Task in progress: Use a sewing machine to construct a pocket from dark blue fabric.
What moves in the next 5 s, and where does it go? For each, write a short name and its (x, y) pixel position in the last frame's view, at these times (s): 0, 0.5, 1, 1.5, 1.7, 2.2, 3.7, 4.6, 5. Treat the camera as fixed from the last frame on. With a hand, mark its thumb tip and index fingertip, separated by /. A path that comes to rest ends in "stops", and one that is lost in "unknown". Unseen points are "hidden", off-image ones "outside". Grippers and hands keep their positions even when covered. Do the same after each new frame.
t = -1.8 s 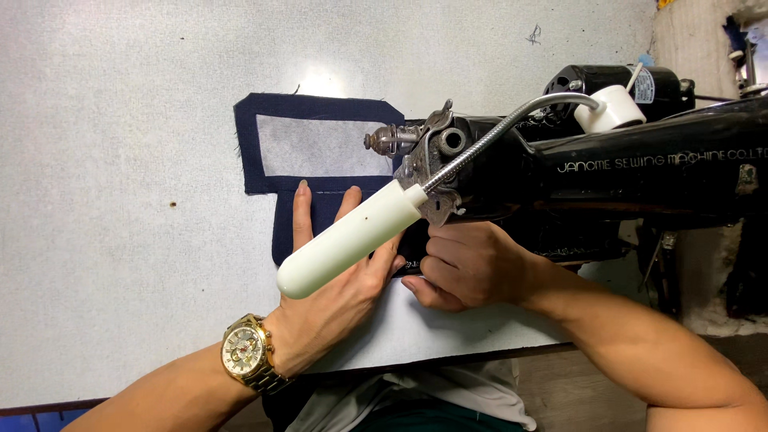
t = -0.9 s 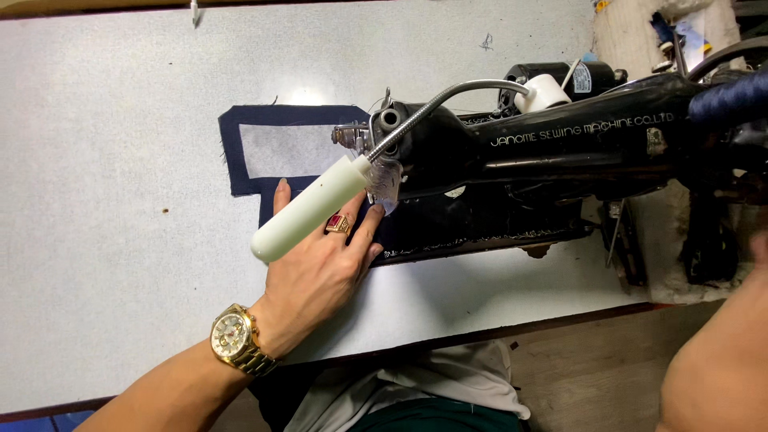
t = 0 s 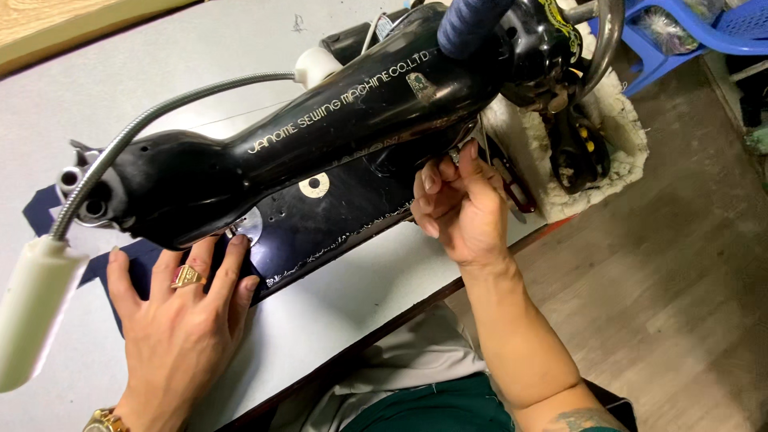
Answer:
dark blue fabric pocket flap: (180, 264) (184, 259) (185, 253) (171, 262) (162, 281) (151, 295) (173, 261) stops
left hand: (255, 272)/(240, 239) (258, 271)/(243, 237) (257, 273)/(243, 236) (253, 281)/(239, 247) (247, 282)/(229, 248) (241, 291)/(216, 265) (208, 273)/(217, 261) (210, 269)/(221, 268) (213, 271)/(223, 266)
right hand: (468, 149)/(447, 182) (477, 147)/(430, 179) (479, 193)/(475, 172) (455, 170)/(470, 162) (451, 166)/(465, 157) (497, 158)/(504, 181) (230, 248)/(230, 261) (217, 243)/(237, 263) (214, 240)/(240, 261)

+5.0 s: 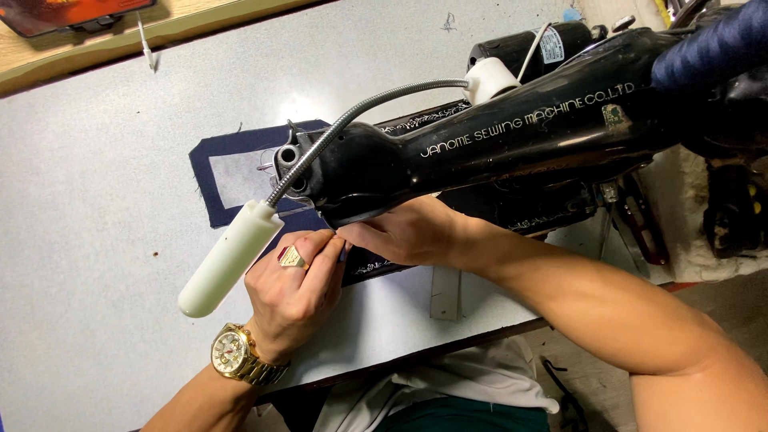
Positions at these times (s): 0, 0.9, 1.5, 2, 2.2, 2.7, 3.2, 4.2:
left hand: (337, 245)/(342, 242) (341, 242)/(340, 245) (339, 244)/(337, 238) (341, 247)/(337, 237) (337, 247)/(338, 239) (337, 256)/(340, 244) (343, 271)/(344, 264) (339, 295)/(349, 276)
right hand: (339, 216)/(354, 240) (344, 224)/(351, 242) (350, 223)/(363, 235) (349, 224)/(360, 233) (351, 229)/(351, 231) (349, 232)/(351, 229) (360, 246)/(361, 254) (358, 132)/(353, 130)

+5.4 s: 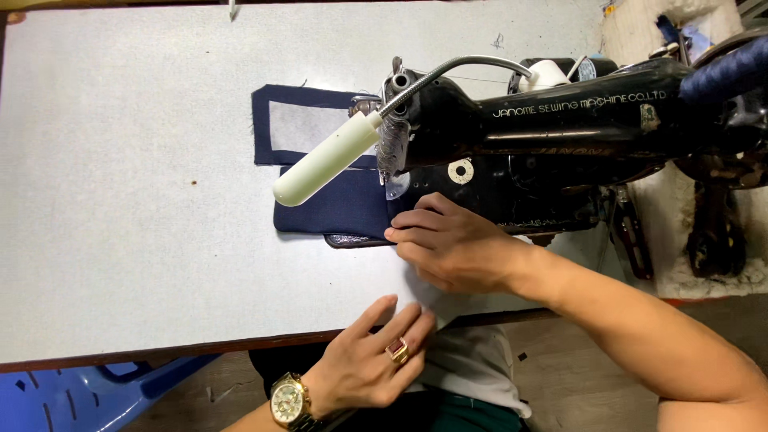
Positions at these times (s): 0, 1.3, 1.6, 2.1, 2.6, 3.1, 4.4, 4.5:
dark blue fabric pocket flap: (335, 204) (338, 202) (340, 188) (340, 190) (339, 193) stops
left hand: (417, 355)/(422, 342) (371, 235)/(375, 215) (381, 213)/(381, 202) (372, 221)/(384, 204) (372, 224)/(383, 207) (372, 224)/(383, 206) (373, 228)/(377, 213) (373, 229)/(378, 214)
right hand: (414, 256)/(405, 251) (396, 258)/(398, 243) (394, 257)/(400, 243) (393, 259)/(404, 245) (393, 258)/(406, 243) (393, 258)/(405, 242) (408, 196)/(408, 201) (409, 221)/(411, 220)

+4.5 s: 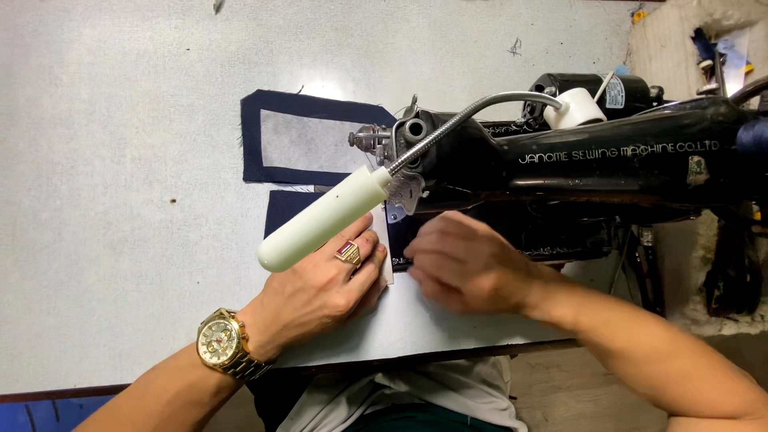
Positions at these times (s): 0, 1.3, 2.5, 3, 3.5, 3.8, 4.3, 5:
dark blue fabric pocket flap: (328, 224) (337, 236) (340, 236) (327, 223) stops
left hand: (371, 266)/(377, 246) (351, 232)/(310, 205) (352, 228)/(330, 211) (360, 260)/(373, 254) (349, 264)/(381, 250) (350, 263)/(382, 247) (348, 265)/(381, 248) (353, 259)/(384, 245)
right hand: (412, 263)/(414, 259) (387, 316)/(408, 283) (379, 327)/(388, 277) (392, 310)/(412, 283) (398, 297)/(408, 280) (396, 300)/(408, 281) (393, 303)/(410, 280) (389, 307)/(410, 279)

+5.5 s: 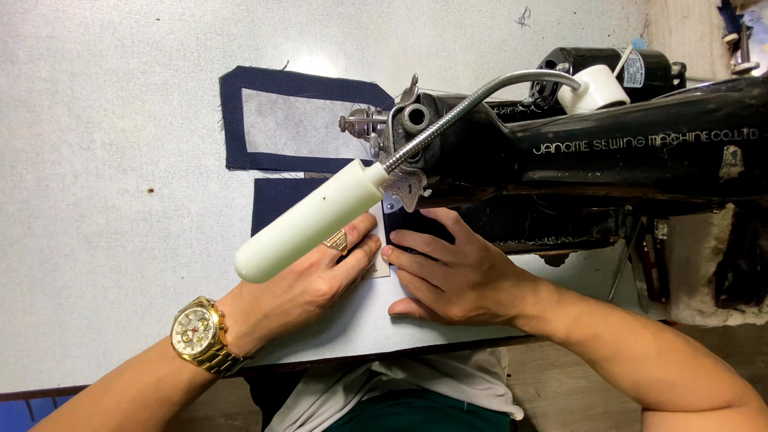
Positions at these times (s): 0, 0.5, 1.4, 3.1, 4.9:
dark blue fabric pocket flap: (316, 212) (313, 207) (308, 195) (306, 187) (305, 170)
white cardboard guide strip: (377, 224) (377, 221) (372, 212) (368, 201) (363, 174)
left hand: (341, 251)/(375, 235) (346, 249)/(372, 232) (343, 226)/(364, 212) (332, 186)/(377, 212) (338, 179)/(380, 197)
right hand: (384, 302)/(404, 271) (384, 299)/(406, 266) (701, 233)/(627, 238) (379, 314)/(411, 260) (382, 275)/(412, 239)

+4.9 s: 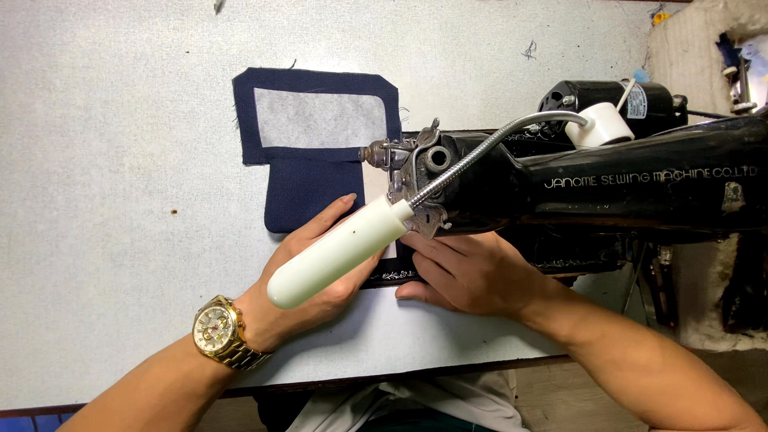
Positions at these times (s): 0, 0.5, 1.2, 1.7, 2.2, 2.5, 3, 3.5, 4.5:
dark blue fabric pocket flap: (322, 193) (323, 192) (339, 188) (332, 186) (361, 194) stops
white cardboard guide strip: (377, 198) (377, 195) (381, 206) (385, 228) (386, 227) (385, 227) (384, 231) stops
left hand: (352, 202)/(392, 219) (356, 210)/(378, 215) (333, 223)/(333, 204) (346, 217)/(331, 220) (372, 241)/(345, 244) (375, 245)/(354, 244) (374, 242)/(350, 244) (360, 238)/(346, 242) (347, 235)/(333, 238)
right hand: (394, 295)/(423, 260) (392, 304)/(420, 259) (394, 311)/(420, 265) (394, 320)/(425, 276) (395, 314)/(418, 274) (395, 310)/(419, 281) stops

